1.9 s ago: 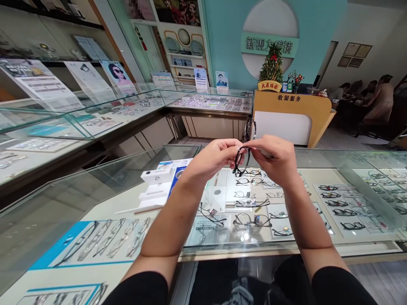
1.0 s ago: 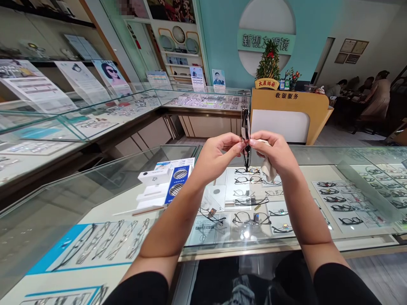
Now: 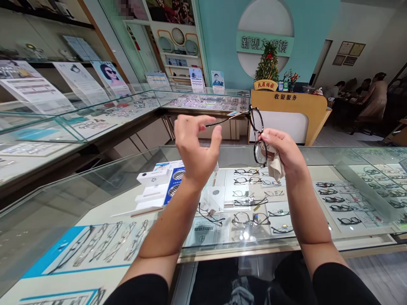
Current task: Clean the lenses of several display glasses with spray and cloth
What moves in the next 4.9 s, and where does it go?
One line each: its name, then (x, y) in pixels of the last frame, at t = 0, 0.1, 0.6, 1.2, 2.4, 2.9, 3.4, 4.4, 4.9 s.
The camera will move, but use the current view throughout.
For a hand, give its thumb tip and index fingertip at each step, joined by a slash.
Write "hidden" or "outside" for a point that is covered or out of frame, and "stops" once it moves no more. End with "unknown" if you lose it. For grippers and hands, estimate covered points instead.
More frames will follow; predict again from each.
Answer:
black round-framed glasses: (257, 136) (257, 136) (256, 135) (271, 124) (270, 128) (265, 130) (246, 143) (255, 132) (256, 131)
beige cleaning cloth: (275, 166) (274, 165) (272, 166) (272, 155) (260, 146) (257, 145) (246, 160) (250, 148) (250, 147)
small white spray bottle: hidden hidden hidden hidden (214, 153) (207, 128) (218, 142) (233, 142) (217, 151)
left hand: (221, 128)/(220, 123) (234, 138)/(237, 135) (252, 152)/(248, 148) (242, 146)/(243, 144) (219, 153)/(213, 152) (204, 116)/(212, 122) (224, 127)/(224, 148) (239, 137)/(231, 149) (220, 152)/(218, 151)
right hand: (257, 134)/(260, 143) (257, 133)/(259, 142) (258, 130)/(259, 139) (271, 120)/(276, 132) (271, 126)/(275, 134) (264, 129)/(268, 135) (240, 145)/(250, 149) (252, 129)/(259, 137) (257, 128)/(260, 136)

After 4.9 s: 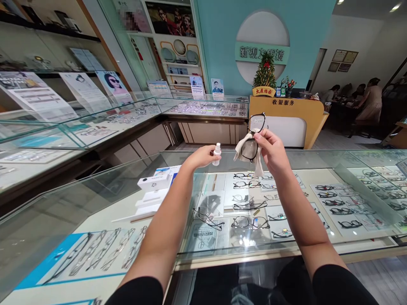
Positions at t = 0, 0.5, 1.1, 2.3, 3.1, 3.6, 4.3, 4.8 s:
beige cleaning cloth: (248, 151) (244, 152) (244, 151) (225, 155) (244, 157) (243, 163) (241, 156) (240, 155)
small white spray bottle: (217, 155) (212, 166) stops
left hand: (220, 157)/(218, 155) (211, 171)/(214, 166) (215, 151)/(212, 149) (228, 141)/(219, 147) (249, 147)/(243, 148) (251, 146)/(242, 149) (251, 147)/(248, 144) (246, 143)/(248, 149)
right hand: (254, 133)/(258, 140) (250, 136)/(254, 144) (251, 137)/(255, 144) (247, 137)/(256, 145) (245, 135)/(253, 144) (245, 138)/(249, 144) (246, 138)/(245, 143) (249, 135)/(247, 145)

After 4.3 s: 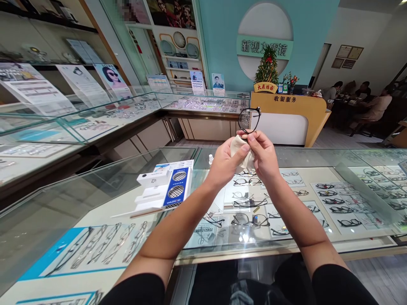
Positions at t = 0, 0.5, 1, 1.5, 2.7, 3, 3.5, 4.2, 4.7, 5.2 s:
black round-framed glasses: (249, 132) (250, 132) (248, 132) (253, 131) (242, 150) (234, 155) (245, 149) (243, 152) (234, 156) (242, 151)
beige cleaning cloth: (242, 153) (241, 153) (243, 153) (242, 151) (233, 149) (227, 149) (232, 150) (230, 154) (225, 151) (231, 151)
left hand: (252, 144)/(249, 141) (248, 140)/(249, 146) (258, 149)/(248, 144) (238, 135)/(248, 146) (246, 143)/(237, 139) (234, 129)/(230, 142) (242, 143)/(238, 137) (232, 131)/(232, 145) (236, 134)/(228, 142) (242, 145)/(234, 139)
right hand: (247, 135)/(246, 140) (250, 132)/(248, 142) (249, 131)/(251, 142) (254, 129)/(251, 135) (239, 145)/(239, 154) (231, 154)/(232, 160) (241, 144)/(243, 152) (236, 151)/(239, 156) (228, 153)/(232, 159) (236, 147)/(238, 155)

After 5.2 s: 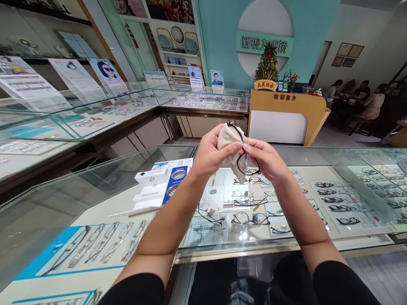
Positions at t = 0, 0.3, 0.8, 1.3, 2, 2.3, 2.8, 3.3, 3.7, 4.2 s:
black round-framed glasses: (244, 150) (235, 154) (254, 134) (246, 135) (245, 134) (261, 134) (257, 153) (231, 124) (234, 121) (241, 118)
beige cleaning cloth: (233, 149) (227, 150) (218, 138) (222, 141) (230, 146) (219, 151) (222, 150) (189, 139) (193, 137) (196, 136)
left hand: (244, 143)/(235, 137) (225, 122)/(229, 139) (199, 105)/(214, 115) (208, 117)/(221, 113) (223, 120)/(240, 125) (226, 130)/(229, 136) (252, 158)/(240, 129) (221, 136)/(193, 110) (223, 129)/(198, 108) (224, 135)/(204, 108)
right hand: (238, 145)/(239, 153) (232, 149)/(231, 156) (257, 130)/(253, 136) (244, 137)/(245, 144) (244, 138)/(243, 145) (259, 128)/(260, 139) (256, 146)/(262, 156) (262, 138)/(268, 119) (258, 135)/(264, 117) (263, 134)/(272, 118)

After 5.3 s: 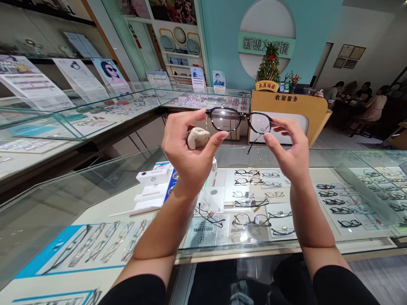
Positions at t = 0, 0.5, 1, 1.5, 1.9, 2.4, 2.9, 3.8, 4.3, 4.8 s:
right hand: (265, 135)/(267, 121) (264, 135)/(267, 120) (266, 134)/(273, 120) (266, 135)/(275, 122) (265, 134)/(274, 122) (263, 135)/(264, 120) (264, 134)/(273, 119) (260, 137)/(272, 126) (263, 135)/(266, 121) (263, 134)/(271, 121)

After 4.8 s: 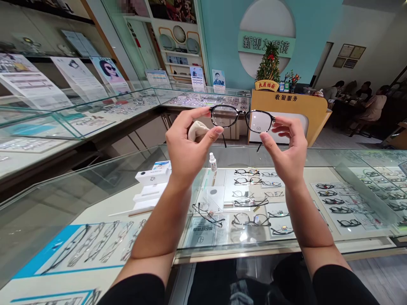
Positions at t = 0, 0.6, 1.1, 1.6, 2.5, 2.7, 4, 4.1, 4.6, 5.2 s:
black round-framed glasses: (242, 119) (243, 119) (242, 116) (237, 118) (241, 123) (246, 128) (248, 127) (249, 126) (262, 133) (263, 127)
beige cleaning cloth: (197, 131) (198, 132) (202, 135) (203, 137) (204, 140) (210, 142) (219, 157) (224, 163) (231, 172) (229, 176)
left hand: (226, 130)/(211, 110) (227, 131)/(210, 111) (231, 132)/(206, 106) (231, 136)/(198, 105) (235, 145)/(198, 111) (238, 147)/(207, 113) (235, 135)/(214, 123) (232, 129)/(222, 127) (250, 135)/(249, 151) (250, 136)/(246, 153)
right hand: (262, 134)/(270, 120) (263, 133)/(269, 118) (264, 135)/(273, 109) (260, 136)/(269, 109) (277, 125)/(271, 118) (279, 124)/(269, 125) (288, 121)/(268, 123) (280, 129)/(263, 119) (255, 144)/(253, 133) (259, 140)/(258, 138)

